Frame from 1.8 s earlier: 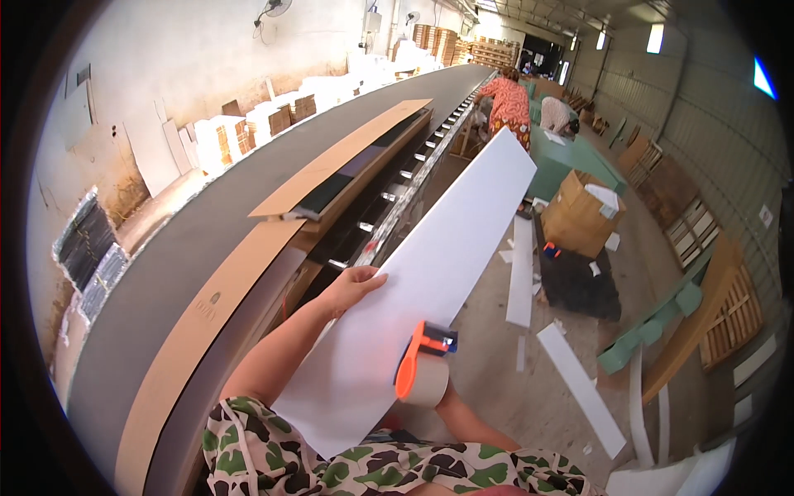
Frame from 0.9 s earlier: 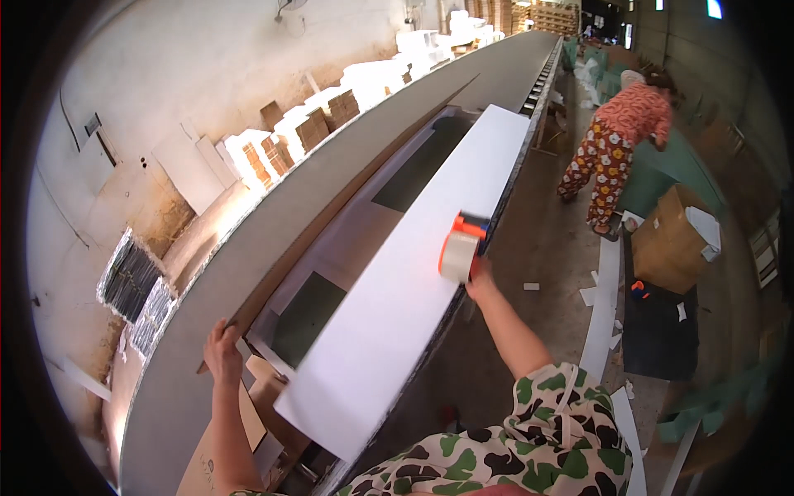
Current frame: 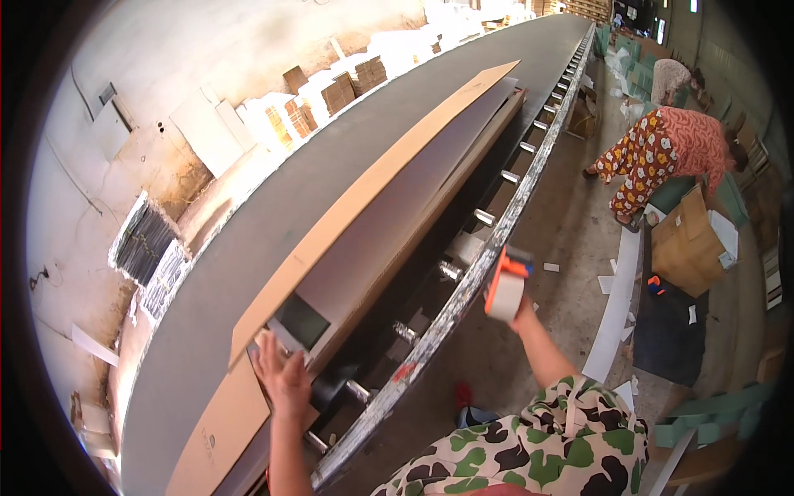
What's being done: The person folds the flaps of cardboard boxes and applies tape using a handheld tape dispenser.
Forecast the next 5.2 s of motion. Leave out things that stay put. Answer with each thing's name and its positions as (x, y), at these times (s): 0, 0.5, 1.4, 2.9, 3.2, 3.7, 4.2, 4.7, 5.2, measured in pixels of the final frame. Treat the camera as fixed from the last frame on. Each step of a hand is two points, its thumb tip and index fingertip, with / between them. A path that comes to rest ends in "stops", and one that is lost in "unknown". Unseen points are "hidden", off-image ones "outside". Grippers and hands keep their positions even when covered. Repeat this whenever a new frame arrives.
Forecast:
orange and blue tape dispenser: (509, 284) (416, 457) outside outside hidden hidden hidden hidden hidden
long cardboard box: (385, 211) (346, 189) stops
left hand: (300, 366)/(301, 358) outside outside unknown
right hand: (510, 286)/(498, 283) (415, 469)/(418, 468) outside unknown

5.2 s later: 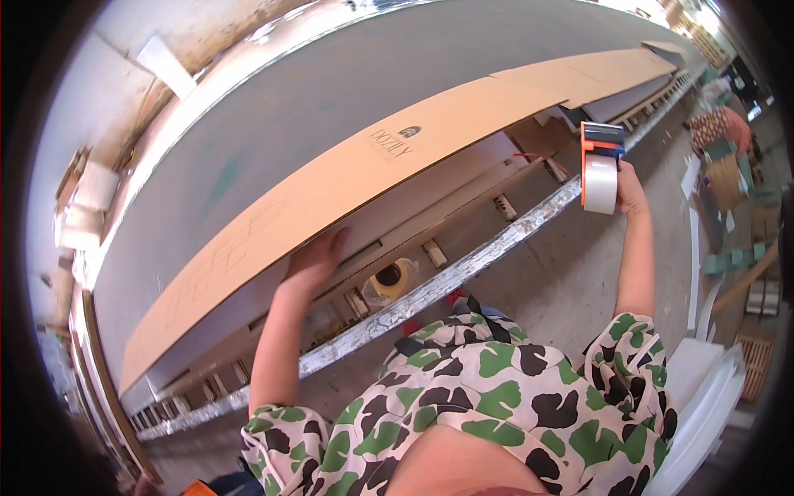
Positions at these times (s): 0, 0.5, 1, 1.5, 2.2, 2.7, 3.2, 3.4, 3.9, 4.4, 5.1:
orange and blue tape dispenser: (600, 167) (611, 62) (570, 68) (548, 69) stops
long white foam sheet: (372, 229) (400, 205) (379, 213) (367, 206) (354, 210) (335, 212) (372, 241) (372, 239) (342, 243) (340, 263) (250, 268)
left hand: (345, 232)/(334, 212) (388, 210)/(367, 176) (363, 219)/(341, 187) (365, 215)/(348, 175) (352, 225)/(332, 189) (330, 232)/(315, 191) (348, 237)/(327, 211) (345, 238)/(322, 204) (320, 284)/(298, 267) (291, 278)/(284, 267) (289, 254)/(282, 252)
right hand: (604, 164)/(595, 165) (621, 69)/(616, 70) (582, 57)/(583, 57) (482, 162)/(485, 166) (423, 178)/(432, 149) (388, 160)/(376, 141) (392, 170)/(377, 159) (385, 169)/(372, 158) (391, 238)/(395, 205) (369, 243)/(369, 209) (301, 231)/(302, 223)

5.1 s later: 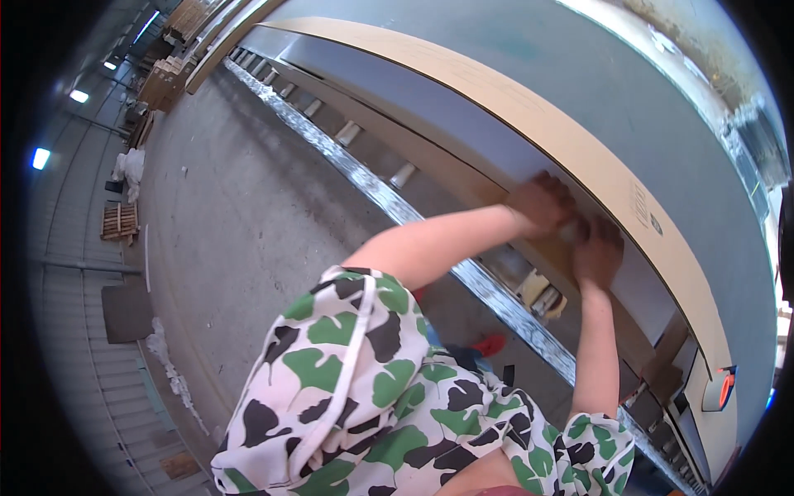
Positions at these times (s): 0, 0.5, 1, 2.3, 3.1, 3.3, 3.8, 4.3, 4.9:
long white foam sheet: (496, 149) (443, 118) (386, 84) (342, 72) (371, 92) (416, 102) hidden hidden hidden
long cardboard box with DOZILY logo: (540, 143) (540, 143) (540, 143) (540, 143) (391, 76) (428, 77) (442, 111) (448, 126) (444, 126)
left hand: (568, 227)/(564, 216) (432, 133)/(441, 90) (410, 107)/(422, 83) (310, 53)/(316, 47) (347, 126)/(351, 118) (368, 138)/(370, 114) (370, 125)/(365, 95) (404, 168)/(412, 154) (459, 207)/(483, 172)
right hand: (589, 230)/(596, 228) (604, 246)/(607, 246) (456, 135)/(464, 139) (403, 96)/(410, 95) (370, 80)/(380, 81) (371, 63)/(381, 70) (469, 207)/(515, 151) (478, 216)/(509, 172) (559, 299)/(589, 269)

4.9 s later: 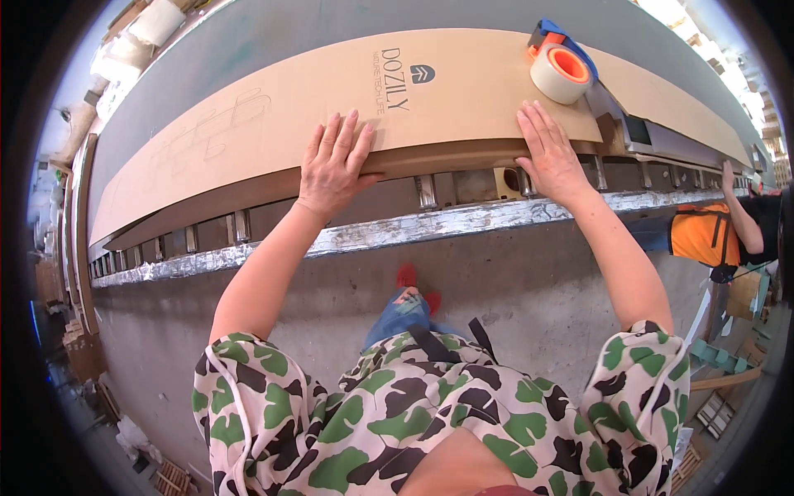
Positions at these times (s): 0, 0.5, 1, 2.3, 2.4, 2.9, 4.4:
orange and blue tape dispenser: (561, 64) (561, 64) (561, 64) (561, 64) (561, 64) (561, 64) (378, 105)
long cardboard box with DOZILY logo: (304, 124) (330, 132) (307, 125) (279, 118) (288, 125) (263, 157) (295, 120)
left hand: (377, 175)/(370, 126) (425, 166)/(422, 125) (413, 165)/(403, 131) (402, 82)/(405, 105) (404, 93)/(406, 117) (419, 139)/(403, 85) (385, 133)/(387, 115)
right hand: (522, 159)/(521, 114) (516, 162)/(512, 121) (462, 85)/(462, 66) (375, 20)/(385, 15) (380, 24)/(392, 21) (369, 30)/(371, 23) (384, 80)/(426, 73)

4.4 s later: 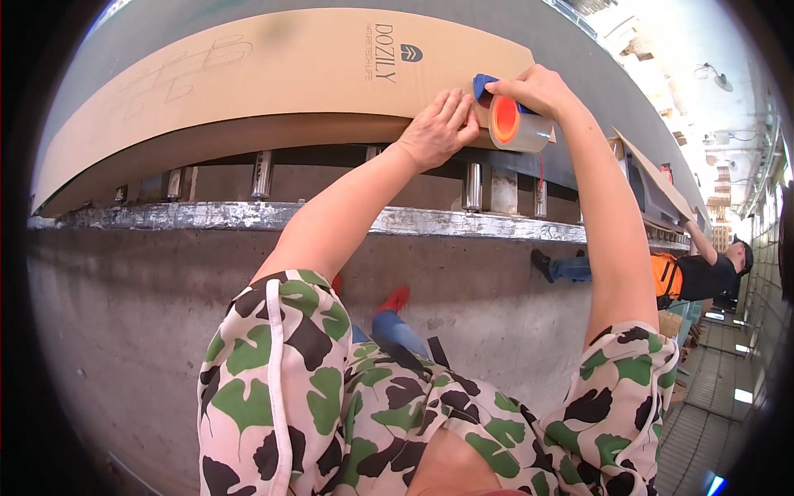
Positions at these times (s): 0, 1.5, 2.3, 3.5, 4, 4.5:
orange and blue tape dispenser: (512, 114) (502, 187) (415, 43) (396, 41) (225, 103) (219, 185)
long cardboard box with DOZILY logo: (292, 84) (230, 88) (188, 89) (173, 91) (157, 103) (149, 110)
left hand: (460, 131)/(471, 116) (433, 153)/(449, 123) (226, 144)/(214, 127) (239, 129)/(255, 92) (234, 126)/(244, 96) (222, 127)/(226, 105)
right hand: (493, 88)/(514, 95) (526, 172)/(513, 161) (289, 120)/(263, 68) (417, 44)/(439, 62) (260, 63)/(286, 65) (233, 191)/(264, 152)

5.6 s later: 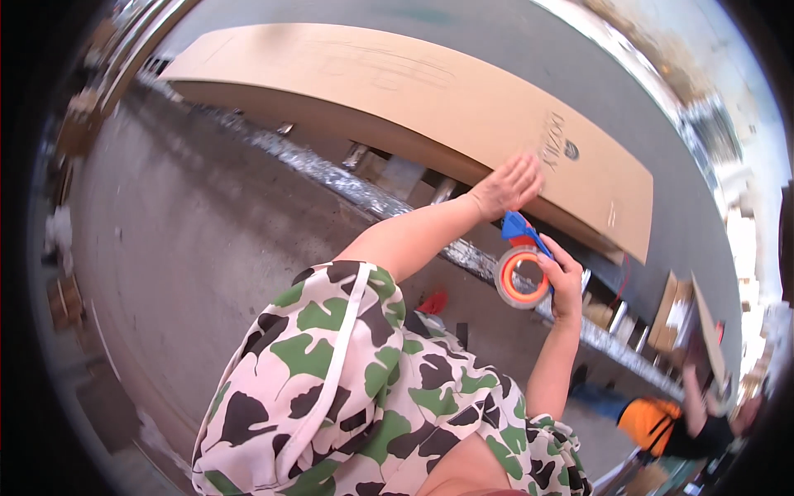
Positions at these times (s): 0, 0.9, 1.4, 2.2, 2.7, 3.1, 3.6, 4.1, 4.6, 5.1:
orange and blue tape dispenser: (522, 263) (521, 119) (408, 49) (408, 49) (408, 49) (445, 69) (432, 63) (268, 100) (259, 148) outside
long cardboard box with DOZILY logo: (416, 105) (324, 68) (311, 69) (324, 61) (324, 64) (347, 69) (356, 61) (294, 63) (286, 61) (271, 60)
left hand: (521, 192)/(539, 174) (337, 132)/(338, 106) (286, 117)/(282, 93) (316, 115)/(336, 62) (313, 112)/(334, 79) (316, 112)/(334, 84) (301, 102)/(315, 75) (313, 101)/(320, 77) (300, 96)/(307, 81) (295, 92)/(301, 80)
right hand: (541, 259)/(542, 238) (541, 113)/(559, 122) (342, 133)/(329, 83) (314, 98)/(317, 82) (340, 67)/(355, 47) (468, 86)/(493, 103) (446, 68)/(467, 98) (305, 92)/(327, 94) (279, 150)/(313, 139) outside

